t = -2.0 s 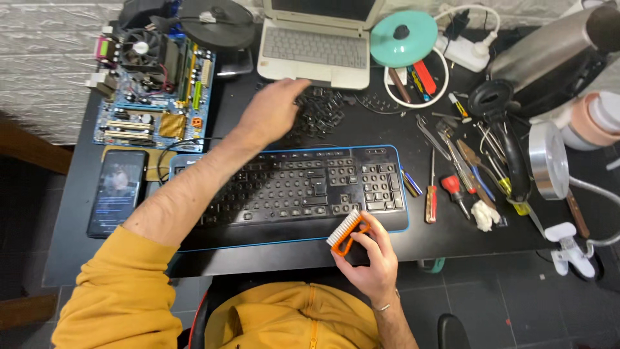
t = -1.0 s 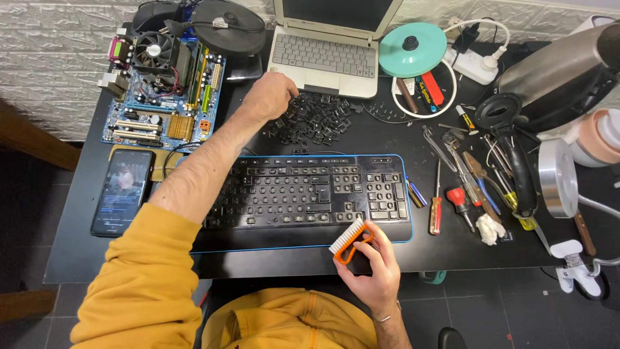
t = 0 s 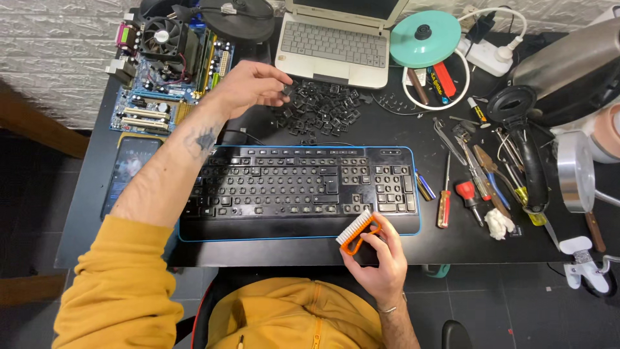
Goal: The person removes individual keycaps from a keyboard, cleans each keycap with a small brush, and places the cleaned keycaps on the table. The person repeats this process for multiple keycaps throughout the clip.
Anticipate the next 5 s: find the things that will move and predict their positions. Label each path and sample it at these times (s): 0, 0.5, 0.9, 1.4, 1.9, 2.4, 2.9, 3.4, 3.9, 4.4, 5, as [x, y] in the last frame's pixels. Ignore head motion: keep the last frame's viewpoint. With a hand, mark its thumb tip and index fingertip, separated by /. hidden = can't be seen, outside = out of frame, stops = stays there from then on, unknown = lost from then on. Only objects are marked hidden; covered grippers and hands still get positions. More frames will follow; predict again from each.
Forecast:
orange brush with white bristles: [357, 232] [361, 232] [324, 239] [336, 230] [344, 227] [338, 230] [320, 233] [298, 248] [334, 228] [336, 229] [331, 230]
black keycap: [287, 91] [300, 151] [327, 221] [324, 227] [325, 219] [322, 224] [325, 212] [316, 177] [321, 222] [326, 209] [326, 219]
left hand: [284, 87]/[292, 85] [292, 155]/[298, 141] [324, 226]/[331, 218] [323, 233]/[332, 225] [321, 223]/[327, 214] [319, 229]/[326, 220] [322, 219]/[332, 206] [312, 182]/[317, 169] [320, 228]/[323, 217] [323, 213]/[337, 193] [323, 225]/[328, 217]
right hand: [345, 246]/[361, 237] [344, 249]/[371, 234] [303, 254]/[333, 242] [311, 244]/[353, 238] [317, 240]/[372, 238] [315, 241]/[359, 241] [302, 247]/[334, 241] [286, 268]/[304, 257] [313, 240]/[349, 239] [313, 244]/[353, 242] [311, 244]/[346, 239]

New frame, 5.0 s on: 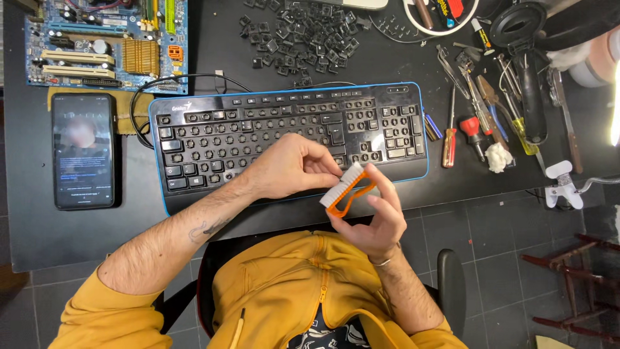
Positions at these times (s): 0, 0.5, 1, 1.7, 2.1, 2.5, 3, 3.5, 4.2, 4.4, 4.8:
orange brush with white bristles: [348, 190] [360, 184] [387, 171] [385, 170] [382, 170] stops
black keycap: [341, 178] [322, 129] [317, 130] [317, 136] [315, 140] [316, 138] [299, 150] [301, 157] stops
left hand: [338, 185]/[343, 176] [315, 132]/[328, 116] [316, 138]/[323, 119] [313, 144]/[322, 127] [317, 148]/[320, 133] [311, 144]/[319, 135] [298, 156]/[308, 146] [302, 161]/[302, 160] [303, 163]/[309, 148] [301, 161]/[306, 149] [298, 162]/[302, 152]
right hand: [324, 207]/[369, 199] [336, 203]/[387, 189] [360, 187]/[415, 174] [360, 187]/[413, 171] [359, 186]/[409, 170] [358, 185]/[408, 170] [358, 186]/[407, 170] [359, 188]/[406, 169] [357, 187]/[401, 169] stops

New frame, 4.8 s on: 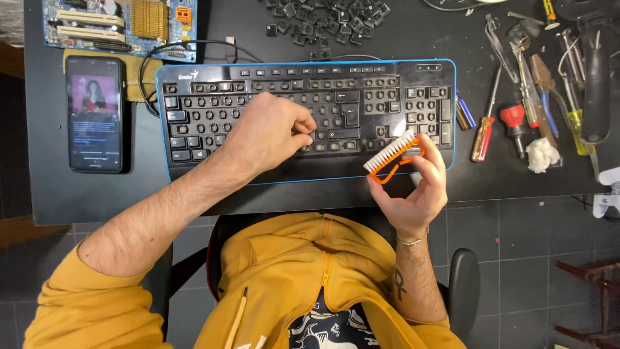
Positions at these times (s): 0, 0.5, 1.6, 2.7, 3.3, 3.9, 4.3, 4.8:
orange brush with white bristles: [394, 157] [395, 160] [395, 165] [394, 165] [393, 158] [345, 184] [341, 185] [358, 171]
black keycap: hidden hidden hidden outside [312, 74] [344, 148] [345, 161] [241, 14]
left hand: [307, 142]/[312, 132] [293, 143]/[309, 140] [311, 31]/[319, 17] outside [305, 74]/[318, 63] [343, 148]/[349, 142] [346, 165]/[351, 164] [233, 11]/[236, 6]
right hand: [367, 172]/[415, 156] [370, 175]/[421, 160] [372, 182]/[418, 167] [371, 180]/[417, 167] [368, 176]/[417, 159] [320, 198]/[372, 189] [316, 200]/[367, 194] [335, 185]/[396, 184]

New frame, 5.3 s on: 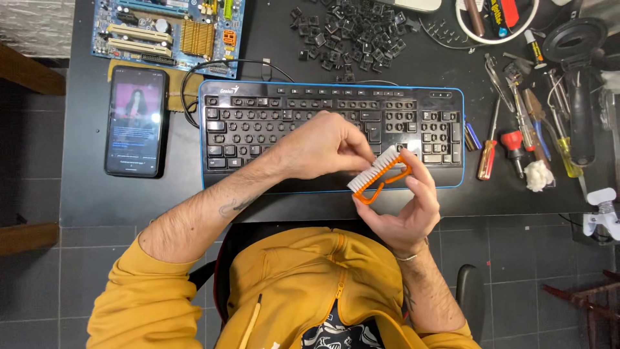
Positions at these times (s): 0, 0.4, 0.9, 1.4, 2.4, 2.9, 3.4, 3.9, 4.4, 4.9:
orange brush with white bristles: [378, 174] [392, 167] [370, 175] [385, 167] [398, 153] [382, 176] stops
black keycap: [373, 165] [370, 168] [376, 152] [365, 129] [372, 127] [332, 122] [255, 146] [270, 154] [264, 150] [265, 154]
left hand: [369, 166]/[379, 164] [368, 172]/[373, 166] [372, 160]/[384, 146] [362, 133]/[370, 113] [370, 133]/[379, 114] [328, 129]/[333, 111] [252, 151]/[262, 136] [270, 155]/[272, 149] [264, 157]/[268, 141] [265, 157]/[269, 148]
right hand: [348, 192]/[409, 181] [361, 184]/[430, 173] [344, 192]/[397, 183] [353, 187]/[413, 174] [366, 172]/[437, 164] [354, 197]/[416, 181] [356, 197]/[419, 182] [360, 197]/[420, 180] [359, 198]/[416, 178] [356, 193]/[412, 177]

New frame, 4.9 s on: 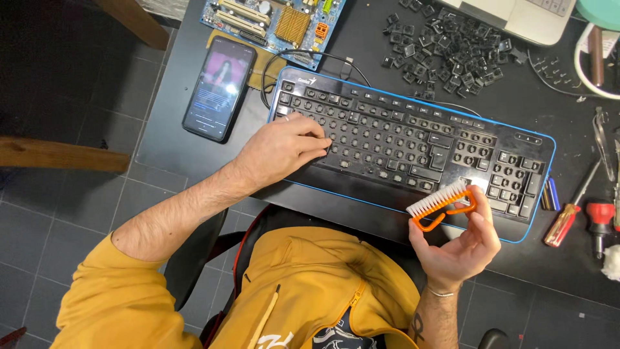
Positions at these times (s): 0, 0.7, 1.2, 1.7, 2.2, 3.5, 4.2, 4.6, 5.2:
orange brush with white bristles: [441, 205] [437, 203] [437, 204] [443, 204] [444, 207] [442, 210] [441, 209] [440, 208] [425, 202]
black keycap: hidden hidden hidden hidden hidden hidden hidden [468, 62] [423, 163]
left hand: [325, 150]/[331, 143] [327, 149]/[323, 149] [325, 147]/[325, 142] [334, 188]/[329, 148] [335, 167]/[335, 143] [434, 23]/[434, 18] [424, 39]/[437, 27] [463, 71]/[477, 55] [417, 167]/[432, 152]
right hand: [406, 213]/[474, 216] [410, 216]/[467, 216] [410, 218]/[467, 215] [409, 215]/[476, 212] [409, 218]/[476, 214] [416, 225]/[469, 215] [417, 224]/[470, 214] [414, 222]/[468, 216] [393, 216]/[454, 211]

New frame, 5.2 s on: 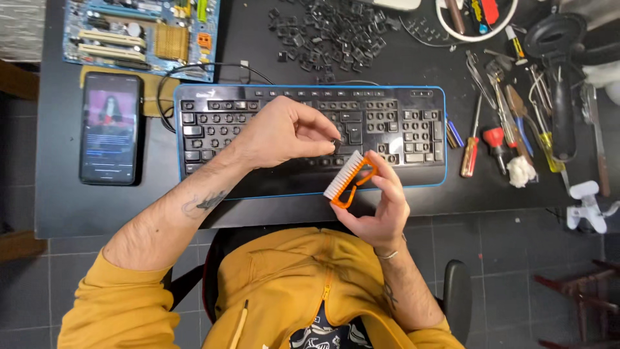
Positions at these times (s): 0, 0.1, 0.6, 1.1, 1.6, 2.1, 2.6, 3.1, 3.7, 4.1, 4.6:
orange brush with white bristles: [350, 178] [347, 181] [344, 179] [380, 166] [354, 178] [348, 187] [334, 198] [362, 176] [378, 167] [378, 165] [332, 188]
black keycap: [336, 144] [337, 144] [342, 162] [343, 165] [344, 156] [340, 142] [349, 165] [344, 170] [340, 136] [335, 146] [340, 149]
left hand: [332, 149]/[340, 132] [333, 151]/[342, 131] [337, 169]/[348, 154] [334, 172]/[346, 157] [343, 161]/[345, 146] [338, 148]/[343, 127] [346, 167]/[350, 153] [342, 176]/[347, 163] [333, 140]/[340, 121] [337, 153]/[336, 144] [338, 154]/[343, 139]
right hand: [329, 201]/[375, 179] [325, 202]/[373, 180] [322, 200]/[366, 180] [349, 185]/[418, 166] [330, 201]/[383, 180] [327, 210]/[376, 185] [318, 221]/[361, 191] [335, 199]/[395, 181] [348, 188]/[413, 172] [353, 186]/[414, 170] [315, 211]/[351, 185]

